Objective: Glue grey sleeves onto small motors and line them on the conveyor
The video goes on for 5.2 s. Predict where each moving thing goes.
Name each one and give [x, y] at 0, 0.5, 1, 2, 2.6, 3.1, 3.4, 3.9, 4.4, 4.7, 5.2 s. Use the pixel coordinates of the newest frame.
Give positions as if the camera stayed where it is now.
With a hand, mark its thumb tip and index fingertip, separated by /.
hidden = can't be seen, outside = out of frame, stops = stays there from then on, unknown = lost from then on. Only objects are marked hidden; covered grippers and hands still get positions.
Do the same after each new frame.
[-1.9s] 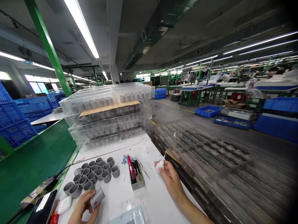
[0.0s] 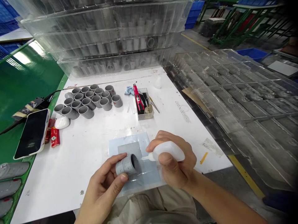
grey plastic sleeve with red mark: [127, 166] [127, 166] [130, 170] [130, 173] [130, 172] [131, 172] [131, 174] [132, 175] [131, 174] [130, 172] [132, 174]
white glue bottle: [168, 152] [168, 151] [197, 168] [185, 170] [183, 170] [185, 165] [185, 161] [183, 160] [180, 163] [185, 161] [184, 159]
left hand: [126, 170]/[125, 156] [127, 170]/[123, 155] [130, 175]/[126, 159] [130, 177]/[127, 162] [130, 177]/[128, 161] [131, 179]/[129, 159] [129, 180]/[130, 167] [130, 181]/[132, 169] [130, 181]/[132, 167] [129, 179]/[129, 169] [131, 182]/[129, 187]
right hand: [160, 155]/[148, 156] [162, 153]/[150, 154] [195, 166]/[173, 162] [189, 169]/[166, 164] [189, 168]/[165, 165] [195, 162]/[169, 163] [194, 159]/[169, 159] [190, 156]/[165, 159] [185, 158]/[165, 163] [194, 157]/[169, 161] [191, 156]/[169, 157]

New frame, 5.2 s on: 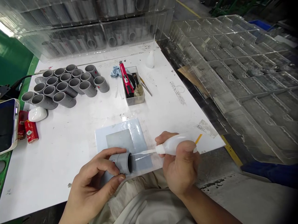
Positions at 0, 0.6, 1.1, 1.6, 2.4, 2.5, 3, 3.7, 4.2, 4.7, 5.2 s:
left hand: [121, 171]/[116, 177] [121, 171]/[117, 178] [120, 172]/[118, 179] [119, 172]/[118, 181] [123, 174]/[120, 160] [122, 174]/[122, 165] [120, 173]/[120, 167] [116, 171]/[116, 168] [119, 169]/[120, 161] [120, 170]/[121, 162] [119, 170]/[117, 161]
right hand: [186, 140]/[160, 143] [182, 137]/[155, 142] [183, 138]/[156, 142] [178, 141]/[155, 147] [191, 140]/[161, 144] [190, 140]/[159, 144] [187, 138]/[160, 142] [183, 142]/[158, 145] [188, 141]/[159, 142] [183, 138]/[157, 142] [183, 139]/[157, 144]

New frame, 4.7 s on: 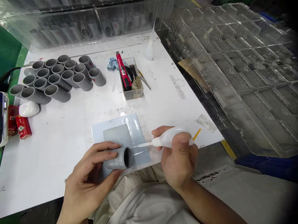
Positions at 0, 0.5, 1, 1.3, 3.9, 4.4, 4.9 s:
grey plastic sleeve with red mark: [118, 158] [115, 157] [115, 157] [116, 158] hidden [118, 143] [117, 143]
white glue bottle: [173, 138] [172, 139] [171, 139] [172, 138] [162, 88] stops
small grey motor: hidden hidden hidden hidden [255, 87] [168, 125] [160, 126]
right hand: [183, 132]/[155, 137] [183, 133]/[155, 138] [177, 132]/[154, 139] [182, 131]/[156, 136] [260, 86]/[259, 81] [175, 125]/[170, 117] [165, 128]/[161, 125]

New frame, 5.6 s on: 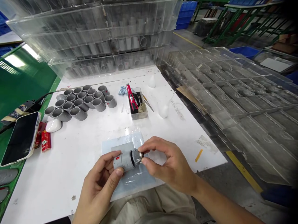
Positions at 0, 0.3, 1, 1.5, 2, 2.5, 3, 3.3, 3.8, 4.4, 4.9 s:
grey plastic sleeve with red mark: [124, 161] [124, 161] [125, 161] [123, 161] [124, 165] [125, 167] [119, 160] [124, 159] [126, 160] [125, 160] [124, 156]
white glue bottle: [163, 111] [163, 111] [163, 111] [163, 111] [163, 111] [163, 111] [163, 111] [163, 111] [167, 99] [160, 100] [139, 102]
small grey motor: [137, 156] [137, 156] [136, 158] [133, 158] [135, 163] [137, 167] [132, 156] [125, 160] [127, 161] [125, 161] [124, 158]
thin metal tool: hidden hidden hidden hidden hidden hidden hidden hidden hidden [136, 102] [125, 145]
left hand: [122, 163]/[121, 154] [123, 163]/[120, 154] [124, 163]/[120, 155] [123, 163]/[120, 155] [124, 169]/[121, 157] [125, 172]/[123, 161] [118, 164]/[118, 150] [127, 162]/[121, 141] [128, 162]/[118, 145] [128, 162]/[117, 145] [126, 162]/[115, 143]
right hand: [144, 160]/[139, 153] [143, 160]/[138, 153] [141, 162]/[136, 154] [137, 162]/[132, 154] [143, 165]/[134, 158] [143, 172]/[136, 164] [136, 157]/[131, 154] [141, 147]/[139, 146] [164, 102]/[167, 106] [139, 102]/[137, 101] [133, 140]/[125, 143]

